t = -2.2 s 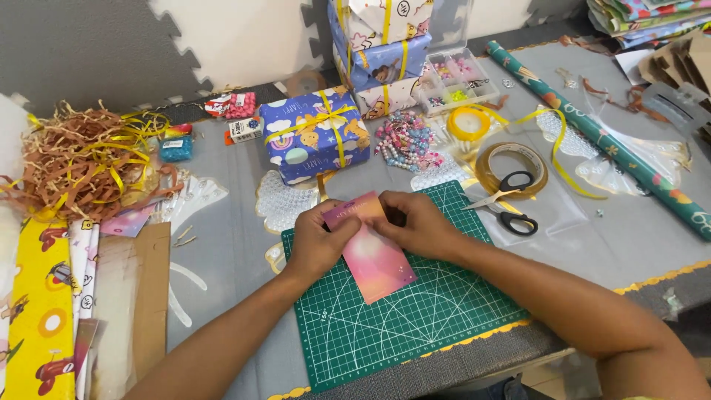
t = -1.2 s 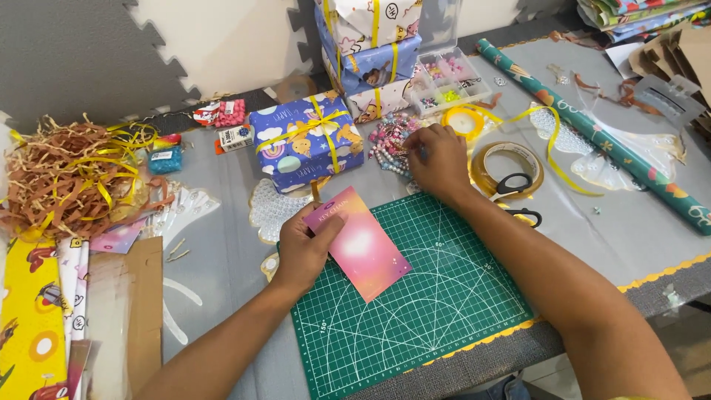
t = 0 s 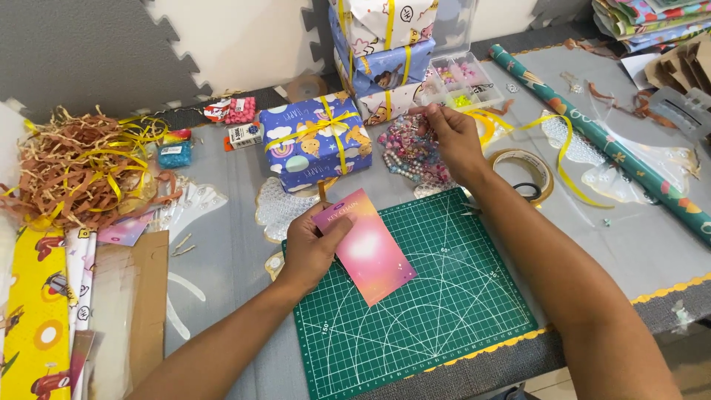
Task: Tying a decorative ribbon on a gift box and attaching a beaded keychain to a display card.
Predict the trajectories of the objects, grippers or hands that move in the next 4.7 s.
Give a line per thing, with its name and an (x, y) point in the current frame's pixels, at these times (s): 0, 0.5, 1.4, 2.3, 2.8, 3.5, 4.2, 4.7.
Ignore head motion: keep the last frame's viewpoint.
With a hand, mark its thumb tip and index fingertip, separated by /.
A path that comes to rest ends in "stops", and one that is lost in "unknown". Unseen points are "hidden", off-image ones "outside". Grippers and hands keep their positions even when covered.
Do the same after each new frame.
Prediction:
pink keychain display card: (364, 247) (364, 248) (367, 247) (366, 248) (369, 240) (378, 245) stops
beaded keychain with metal clasp: (423, 129) (422, 129) (430, 104) (435, 149) (378, 209) (389, 215) stops
left hand: (354, 219)/(354, 217) (354, 221)/(354, 220) (353, 218)/(353, 215) (354, 221)/(355, 218) (350, 215)/(330, 191) (347, 206)/(358, 203) (353, 215)/(357, 219) (345, 207)/(358, 213)
right hand: (430, 105)/(412, 112) (426, 119)/(416, 100) (433, 69)/(431, 65) (427, 155)/(431, 136) (374, 212)/(365, 189) (373, 214)/(371, 197) (368, 220)/(361, 206) (368, 219)/(360, 206)

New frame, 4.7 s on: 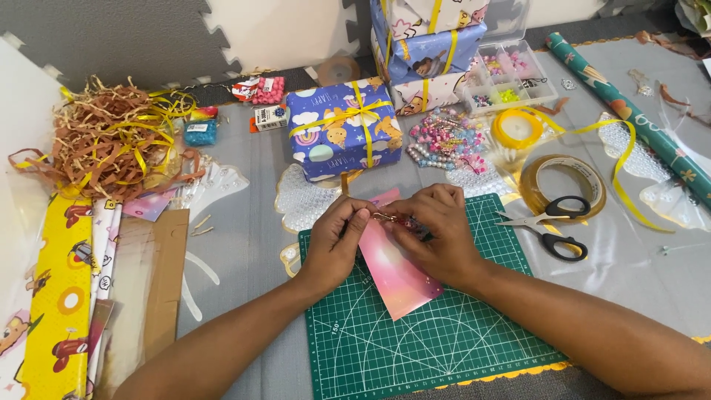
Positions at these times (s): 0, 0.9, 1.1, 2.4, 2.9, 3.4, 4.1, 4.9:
pink keychain display card: (394, 257) (392, 261) (391, 257) (382, 246) (382, 247) (381, 239) (378, 238) (377, 249)
beaded keychain with metal clasp: (408, 223) (405, 230) (404, 227) (414, 218) (414, 218) (416, 202) (395, 226) (407, 227)
left hand: (364, 207)/(379, 214) (365, 211)/(374, 224) (367, 210)/(377, 213) (366, 230)/(354, 191) (363, 223)/(375, 215) (360, 218)/(350, 189) (377, 223)/(382, 210) (378, 222)/(380, 222)
right hand: (389, 222)/(381, 208) (382, 229)/(380, 210) (384, 226)/(379, 204) (392, 219)/(392, 230) (388, 216)/(390, 231) (418, 203)/(407, 184) (391, 223)/(380, 218) (386, 226)/(389, 210)

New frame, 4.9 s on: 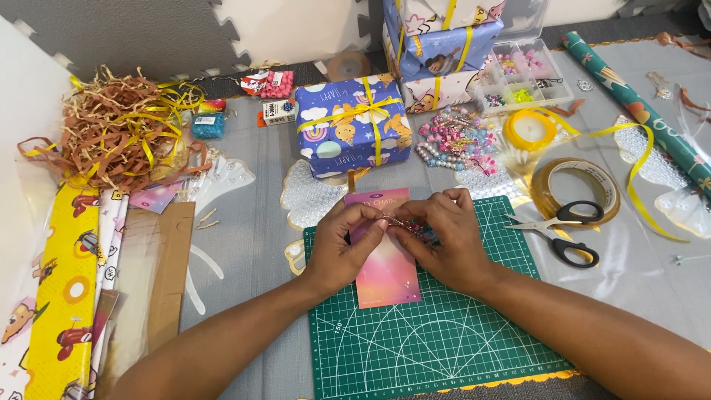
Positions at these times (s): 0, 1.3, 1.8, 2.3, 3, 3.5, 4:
pink keychain display card: (382, 249) (376, 248) (373, 248) (374, 249) (378, 243) (383, 234) (384, 241)
left hand: (383, 222)/(385, 222) (369, 215)/(377, 224) (366, 215)/(374, 223) (369, 216)/(375, 225) (363, 212)/(378, 218) (377, 222)/(344, 183) (377, 211)/(379, 213)

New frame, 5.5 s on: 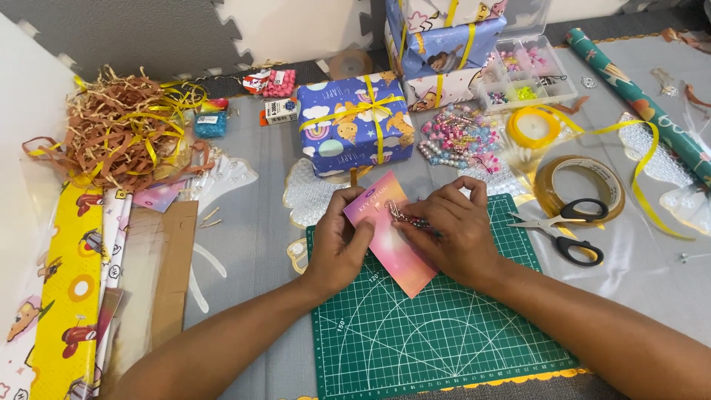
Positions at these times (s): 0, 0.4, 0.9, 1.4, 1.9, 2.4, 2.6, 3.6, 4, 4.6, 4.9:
pink keychain display card: (391, 234) (394, 236) (400, 234) (399, 238) (391, 225) (395, 234) (398, 234) (403, 243) (405, 249) (401, 237) (401, 235)
beaded keychain with metal clasp: (414, 221) (415, 220) (413, 221) (413, 233) (478, 172) (408, 223) (401, 235) (411, 227) (417, 242) (421, 235) (418, 230)
left hand: (371, 221)/(369, 197) (373, 225)/(377, 211) (381, 223)/(389, 214) (371, 222)/(379, 219) (357, 211)/(364, 202) (370, 213)/(379, 196) (363, 207)/(379, 203) (378, 210)/(384, 214) (382, 215)/(387, 219) (376, 219)/(357, 184) (378, 222)/(359, 186)
right hand: (398, 217)/(403, 211) (398, 217)/(404, 211) (404, 216)/(409, 215) (398, 228)/(406, 226) (471, 171)/(479, 149) (394, 229)/(400, 210) (384, 242)/(390, 226) (391, 226)/(391, 207) (389, 236)/(392, 224) (406, 219)/(408, 210) (401, 224)/(404, 216)

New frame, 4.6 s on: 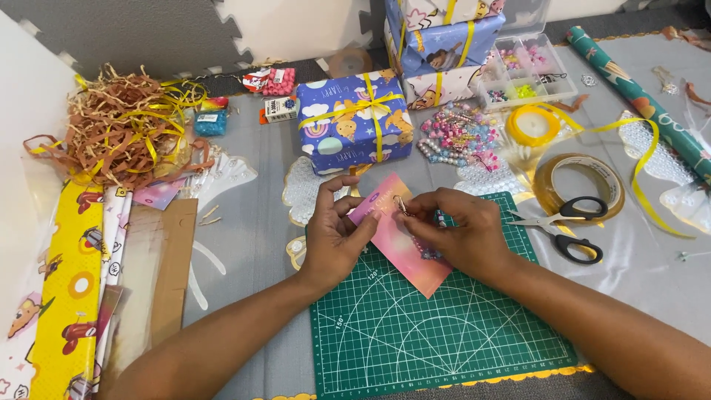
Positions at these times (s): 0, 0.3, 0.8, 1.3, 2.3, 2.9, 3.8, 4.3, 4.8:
pink keychain display card: (400, 236) (400, 234) (403, 235) (403, 236) (397, 233) (382, 220) (399, 220) (419, 202) (411, 219)
beaded keychain with metal clasp: (420, 233) (418, 229) (415, 229) (413, 228) (415, 241) (397, 235) (402, 251) (407, 221) (406, 242)
left hand: (375, 218)/(356, 182) (378, 221)/(359, 184) (383, 221)/(366, 181) (382, 221)/(362, 181) (372, 215)/(348, 179) (360, 198)/(324, 166) (402, 262)/(385, 202) (389, 246)/(381, 237) (388, 237)/(374, 237)
right hand: (406, 218)/(408, 208) (400, 223)/(403, 215) (399, 228)/(403, 219) (396, 228)/(400, 221) (393, 230)/(396, 217) (401, 217)/(412, 175) (399, 212)/(401, 221) (424, 189)/(424, 204) (422, 187)/(414, 220)

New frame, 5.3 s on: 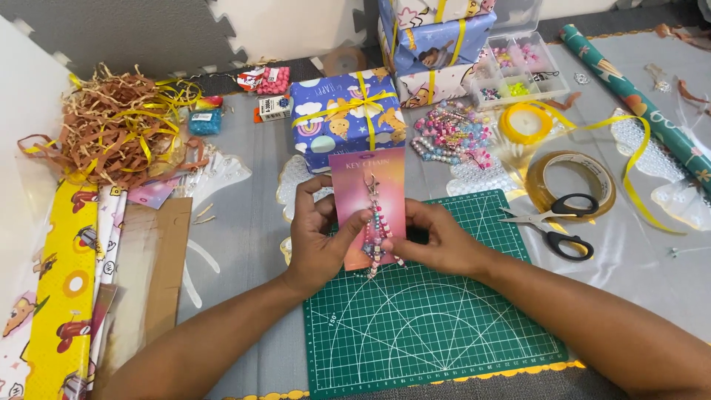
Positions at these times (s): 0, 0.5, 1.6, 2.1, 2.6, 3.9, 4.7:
pink keychain display card: (370, 209) (364, 222) (397, 189) (400, 188) (343, 201) (342, 230) (348, 225)
beaded keychain with metal clasp: (377, 231) (374, 238) (394, 213) (401, 220) (349, 227) (349, 258) (353, 248)
left hand: (368, 217)/(339, 180) (368, 213)/(363, 217) (396, 248)/(390, 224) (403, 254)/(394, 244) (345, 250)/(338, 244) (312, 229)/(322, 241) (146, 207)/(143, 203)
right hand: (377, 247)/(380, 238) (375, 260)/(382, 263) (393, 205)/(390, 211) (406, 194)/(400, 201) (359, 213)/(355, 231) (334, 219)/(334, 222) (340, 209)/(343, 214)

